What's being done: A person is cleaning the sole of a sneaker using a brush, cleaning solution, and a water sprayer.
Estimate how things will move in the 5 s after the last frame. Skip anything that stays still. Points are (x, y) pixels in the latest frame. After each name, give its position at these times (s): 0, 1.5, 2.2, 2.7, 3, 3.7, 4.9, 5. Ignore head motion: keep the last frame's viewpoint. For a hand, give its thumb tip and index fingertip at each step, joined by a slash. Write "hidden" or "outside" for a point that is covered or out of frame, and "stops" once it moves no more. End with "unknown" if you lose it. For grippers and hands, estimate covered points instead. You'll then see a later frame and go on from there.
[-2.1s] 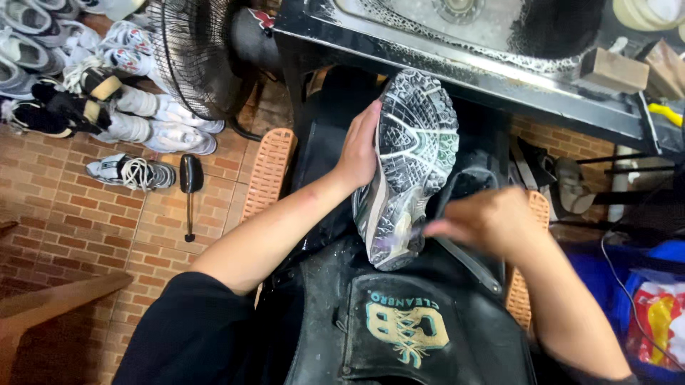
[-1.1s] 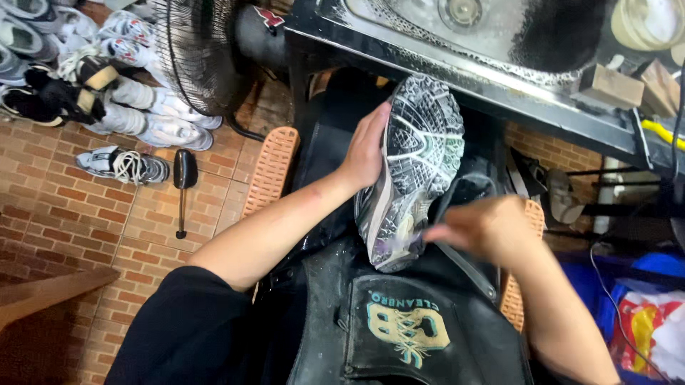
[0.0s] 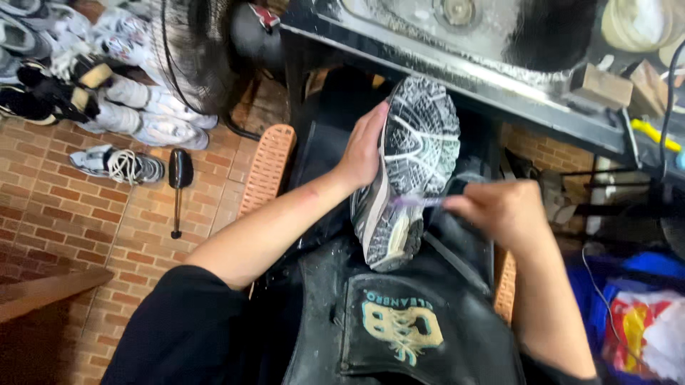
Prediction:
purple toothbrush: (432, 202) (403, 258) (406, 255) (434, 212) (436, 208) (424, 231) (435, 200) (434, 198)
right hand: (440, 213)/(474, 219) (416, 251)/(451, 249) (417, 250)/(454, 247) (441, 220)/(478, 224) (441, 222)/(476, 223) (433, 237)/(467, 237) (444, 209)/(480, 215) (445, 206)/(479, 213)

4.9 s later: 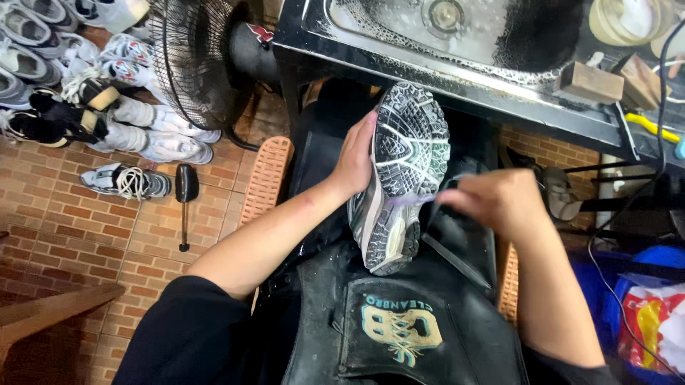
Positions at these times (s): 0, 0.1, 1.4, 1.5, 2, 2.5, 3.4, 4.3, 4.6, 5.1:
grey and white sneaker with black tread: (401, 176) (401, 177) (452, 185) (460, 203) (454, 231) (385, 184) (368, 174) (383, 183) (383, 184) (400, 192)
purple toothbrush: (428, 199) (427, 198) (599, 80) (595, 78) (533, 48) (525, 14) (478, 23) outside outside (466, 165)
left hand: (360, 130)/(379, 120) (361, 128)/(380, 118) (402, 283)/(413, 220) (387, 292)/(414, 229) (462, 85)/(491, 87) (349, 52)/(406, 82) (344, 58)/(388, 73) (371, 77)/(404, 89) (376, 80)/(400, 89) (401, 87)/(428, 95)
right hand: (437, 208)/(474, 211) (438, 205)/(473, 209) (567, 122)/(538, 100) (563, 122)/(527, 102) (539, 102)/(505, 95) (543, 25)/(546, 30) (492, 19)/(495, 38) outside outside/(682, 15) (470, 166)/(515, 152)

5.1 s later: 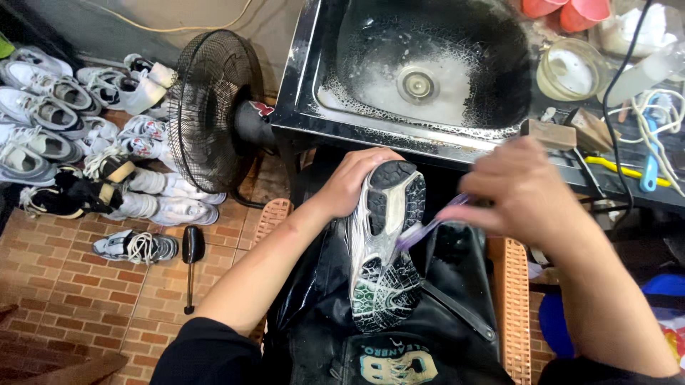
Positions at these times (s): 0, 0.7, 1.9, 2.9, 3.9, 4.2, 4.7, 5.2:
purple toothbrush: (437, 221) (435, 178) (442, 179) (420, 196) (458, 185) (440, 196) (425, 222) (414, 232)
left hand: (377, 160)/(401, 162) (382, 167)/(408, 180) (381, 166)/(409, 175) (370, 162)/(401, 177) (398, 178)/(420, 186) (388, 172)/(415, 185) (393, 179)/(415, 186) (385, 171)/(411, 183)
right hand: (439, 222)/(476, 208) (424, 195)/(454, 171) (437, 179)/(470, 157) (430, 192)/(461, 193) (446, 205)/(491, 179) (437, 205)/(481, 179) (427, 215)/(467, 184) (420, 229)/(467, 202)

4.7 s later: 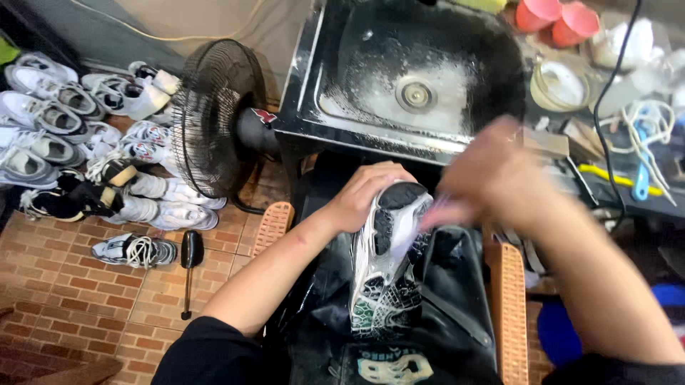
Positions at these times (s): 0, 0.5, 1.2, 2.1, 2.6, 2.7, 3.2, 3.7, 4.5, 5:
purple toothbrush: (424, 222) (413, 233) (401, 221) (436, 186) (437, 197) (418, 211) (426, 204) (430, 187) (431, 246) (429, 248)
left hand: (393, 182)/(413, 189) (385, 174)/(410, 186) (393, 180)/(413, 185) (384, 172)/(411, 188) (384, 173)/(412, 187) (387, 174)/(416, 188) (386, 176)/(414, 189) (385, 171)/(412, 185) (379, 175)/(409, 193) (379, 177)/(409, 194)
right hand: (425, 216)/(464, 186) (419, 229)/(464, 205) (410, 213)/(454, 189) (443, 185)/(463, 186) (439, 195)/(465, 192) (425, 205)/(452, 197) (433, 202)/(461, 196) (441, 184)/(458, 192) (443, 238)/(473, 224) (441, 242)/(474, 218)

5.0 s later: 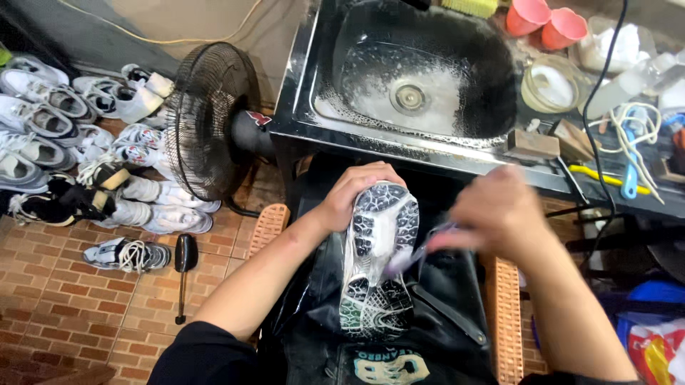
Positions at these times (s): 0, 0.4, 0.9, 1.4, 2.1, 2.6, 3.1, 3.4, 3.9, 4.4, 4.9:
purple toothbrush: (424, 248) (434, 224) (423, 228) (441, 193) (424, 208) (415, 212) (409, 211) (406, 214) (421, 228) (434, 221) (418, 248)
left hand: (374, 177)/(404, 194) (381, 173)/(408, 191) (381, 175)/(407, 190) (383, 177)/(410, 194) (383, 177)/(411, 195) (388, 178)/(414, 196) (377, 175)/(406, 187) (376, 172)/(405, 184) (372, 173)/(400, 186) (383, 178)/(410, 193) (384, 177)/(407, 186)
right hand: (435, 242)/(467, 219) (428, 229)/(468, 213) (422, 226)/(467, 206) (440, 204)/(474, 191) (433, 207)/(467, 193) (432, 212)/(458, 196) (419, 207)/(453, 204) (417, 218)/(448, 224) (426, 227)/(454, 228) (429, 228)/(468, 206) (426, 239)/(465, 219)

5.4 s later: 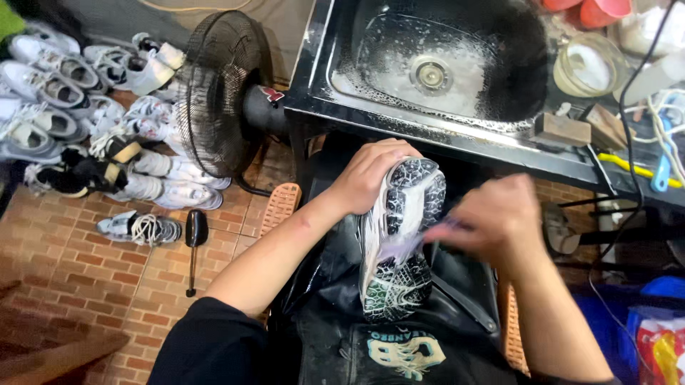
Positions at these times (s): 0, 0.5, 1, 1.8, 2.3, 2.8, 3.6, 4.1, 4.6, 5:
grey and white sneaker with black tread: (399, 237) (397, 234) (396, 240) (398, 244) (397, 244) (396, 245) (388, 242) (384, 231) (377, 220) (380, 226)
purple toothbrush: (420, 238) (437, 233) (426, 250) (463, 186) (466, 166) (459, 157) (545, 110) (470, 86) hidden hidden
left hand: (399, 147)/(421, 166) (399, 157)/(409, 163) (401, 153)/(393, 179) (411, 156)/(399, 185) (413, 157)/(400, 185) (406, 163)/(397, 188) (393, 151)/(400, 169) (372, 137)/(393, 146) (367, 131)/(385, 142) (368, 136)/(390, 145)
right hand: (428, 236)/(463, 224) (438, 233)/(485, 235) (435, 233)/(499, 237) (452, 215)/(542, 197) (464, 191)/(547, 165) (469, 159)/(525, 139) (551, 106)/(572, 134) (480, 101)/(481, 105) (477, 105)/(477, 116) (460, 105)/(462, 113)

